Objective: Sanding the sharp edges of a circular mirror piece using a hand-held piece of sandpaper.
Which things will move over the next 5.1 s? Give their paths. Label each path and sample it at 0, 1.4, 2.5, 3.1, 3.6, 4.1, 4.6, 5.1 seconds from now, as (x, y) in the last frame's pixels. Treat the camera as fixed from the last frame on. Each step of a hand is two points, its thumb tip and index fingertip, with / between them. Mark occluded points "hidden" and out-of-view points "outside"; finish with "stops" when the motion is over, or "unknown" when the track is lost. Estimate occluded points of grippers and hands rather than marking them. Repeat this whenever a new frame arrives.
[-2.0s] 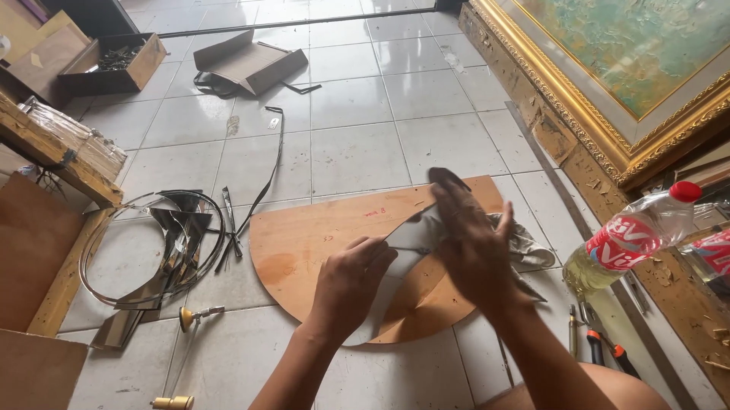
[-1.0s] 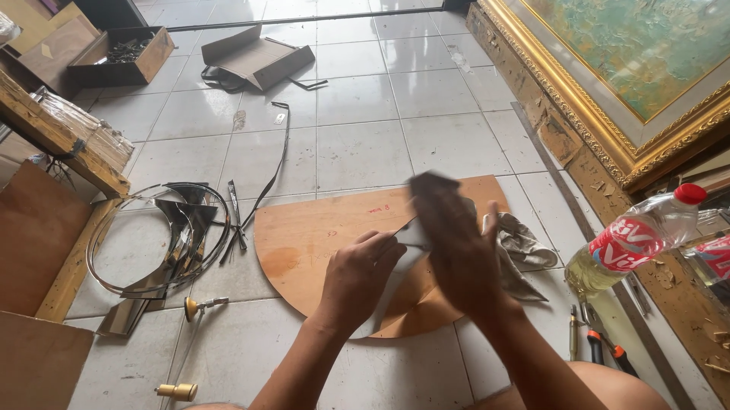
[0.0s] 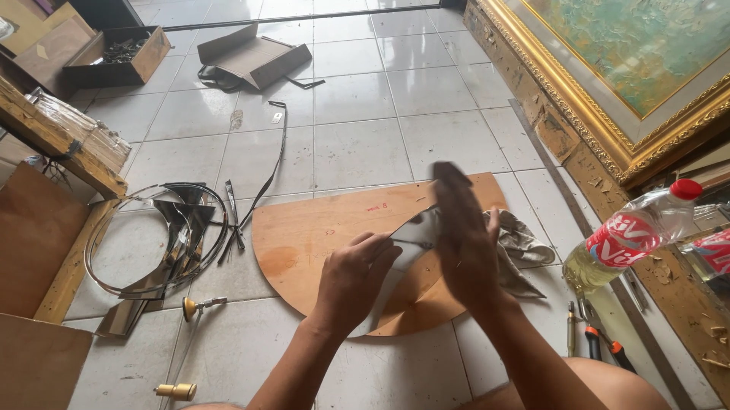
round mirror piece: (411, 266) (410, 254) (415, 259) (409, 261) (418, 258) (397, 273) (407, 262) (414, 260)
dark sandpaper piece: (449, 182) (459, 176) (460, 177) (434, 190) (471, 181) (400, 208) (424, 190) (430, 189)
right hand: (440, 226)/(431, 176) (442, 227)/(437, 178) (437, 209)/(437, 169) (429, 240)/(407, 203) (454, 225)/(463, 179) (406, 263)/(378, 230) (425, 245)/(403, 201) (425, 226)/(411, 196)

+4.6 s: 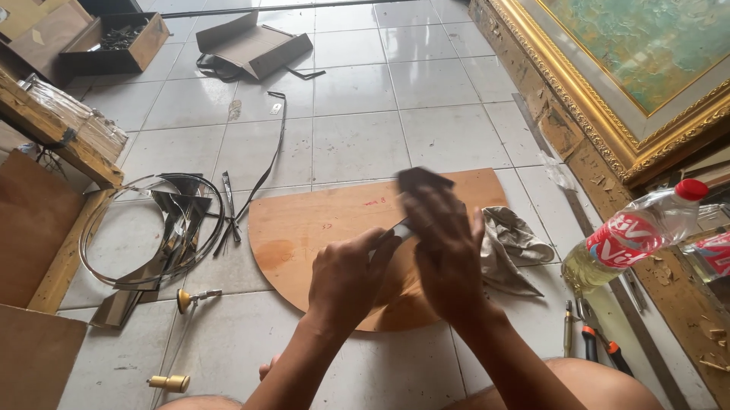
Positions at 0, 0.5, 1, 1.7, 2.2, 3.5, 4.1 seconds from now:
dark sandpaper piece: (423, 187) (429, 186) (448, 188) (427, 191) (452, 181) (432, 185) (463, 181)
right hand: (422, 243)/(401, 198) (423, 224)/(409, 193) (460, 221)/(444, 186) (430, 233)/(406, 204) (442, 233)/(441, 183) (416, 235)/(403, 211) (458, 226)/(451, 181)

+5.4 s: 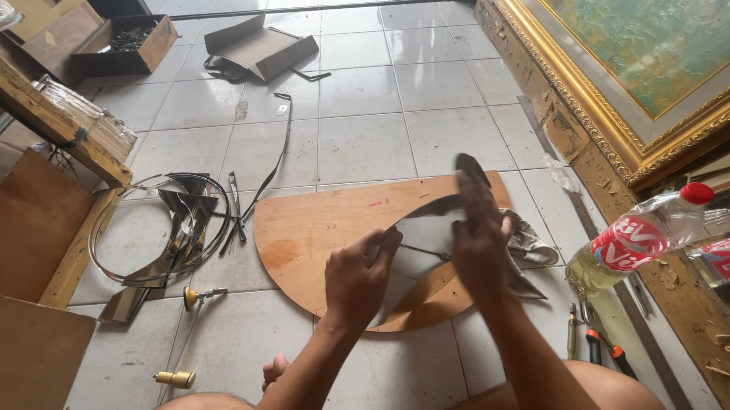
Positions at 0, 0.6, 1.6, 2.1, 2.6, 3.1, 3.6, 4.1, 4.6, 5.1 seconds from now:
round mirror piece: (420, 262) (409, 265) (415, 262) (412, 260) (408, 267) (414, 261) (416, 259) (394, 282) (405, 268) (413, 267)
dark sandpaper piece: (471, 175) (430, 186) (454, 175) (466, 181) (429, 190) (470, 181) (473, 183) (409, 201) (427, 189) (465, 178)
left hand: (397, 233)/(400, 242) (402, 234)/(401, 240) (401, 238)/(402, 237) (397, 235)/(397, 237) (406, 240)/(405, 241) (402, 237)/(403, 239) (395, 237)/(398, 239) (399, 253)/(397, 243) (406, 247)/(405, 233) (398, 253)/(403, 240)
right hand: (456, 222)/(459, 172) (427, 237)/(403, 203) (446, 225)/(435, 178) (450, 217)/(446, 188) (415, 241)/(401, 209) (448, 220)/(458, 178) (454, 213)/(465, 177) (399, 262)/(375, 227) (431, 242)/(402, 206) (458, 229)/(450, 178)

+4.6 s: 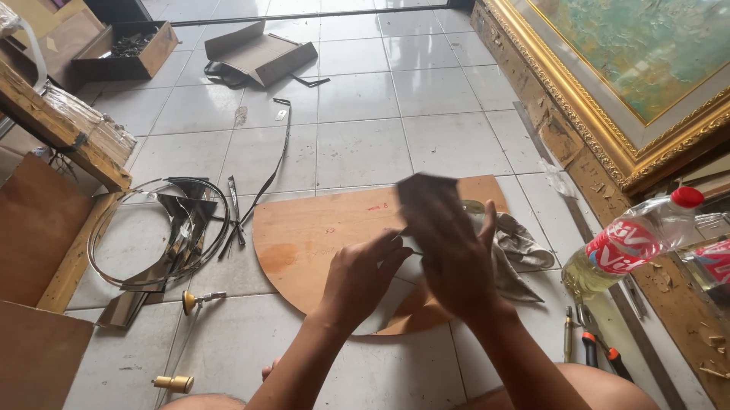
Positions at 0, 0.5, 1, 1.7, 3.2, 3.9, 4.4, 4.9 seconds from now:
round mirror piece: (405, 271) (413, 270) (405, 270) (248, 202) (251, 159) (267, 159) (280, 161) (386, 223)
dark sandpaper piece: (427, 194) (463, 183) (428, 191) (497, 227) (471, 194) (469, 200) (469, 199) (451, 165)
left hand: (405, 250)/(405, 237) (398, 256)/(402, 243) (406, 243)/(399, 248) (203, 188)/(212, 206) (203, 164)/(216, 180) (220, 169)/(230, 179) (234, 168)/(245, 176) (365, 207)/(365, 212)
right hand: (431, 246)/(402, 210) (457, 234)/(449, 183) (423, 246)/(399, 207) (512, 216)/(511, 222) (489, 189)/(484, 182) (488, 195)/(482, 190) (488, 195)/(480, 189) (443, 193)/(441, 161)

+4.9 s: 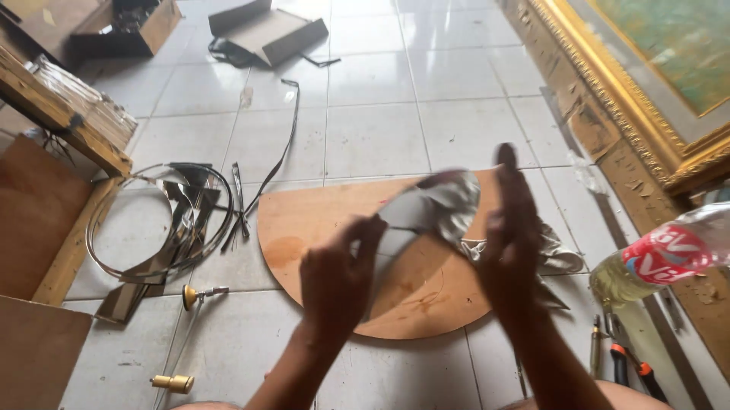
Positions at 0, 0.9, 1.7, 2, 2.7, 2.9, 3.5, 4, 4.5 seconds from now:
round mirror piece: (413, 245) (437, 260) (443, 287) (430, 304) (428, 293) (428, 292) (422, 296) (439, 286) (426, 294)
dark sandpaper piece: (506, 166) (498, 169) (508, 182) (503, 197) (495, 187) (474, 194) (449, 200) (507, 179) (449, 207)
left hand: (386, 224)/(384, 228) (402, 232)/(400, 241) (406, 256)/(403, 264) (403, 280)/(429, 249) (431, 260)/(438, 240) (423, 251)/(428, 246) (427, 256)/(422, 257) stops
right hand: (492, 206)/(491, 161) (491, 208)/(488, 184) (510, 236)/(498, 184) (501, 255)/(494, 196) (475, 249)/(462, 202) (470, 264)/(441, 216) (439, 270)/(411, 228) (477, 243)/(486, 182) (440, 266)/(405, 232)

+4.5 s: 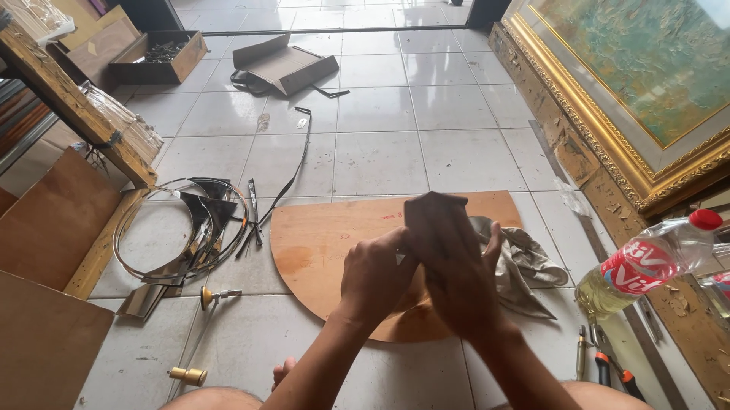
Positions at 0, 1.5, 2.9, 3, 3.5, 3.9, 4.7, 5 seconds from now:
round mirror piece: (415, 277) (421, 273) (427, 273) (423, 275) (427, 275) stops
dark sandpaper piece: (436, 212) (474, 198) (481, 202) (468, 199) (446, 204) (478, 201) (479, 207) (460, 200)
left hand: (418, 249)/(416, 250) (406, 249)/(402, 247) (410, 245)/(407, 248) (412, 244)/(411, 247) (426, 250)/(422, 254) (427, 248)/(422, 255) (417, 246)/(415, 252) (431, 246)/(425, 252)
right hand: (428, 257)/(402, 228) (466, 247)/(463, 200) (481, 244)/(476, 202) (457, 251)/(454, 203) (452, 255)/(431, 212) (481, 246)/(467, 207) (476, 229)/(470, 217) (454, 250)/(447, 210)

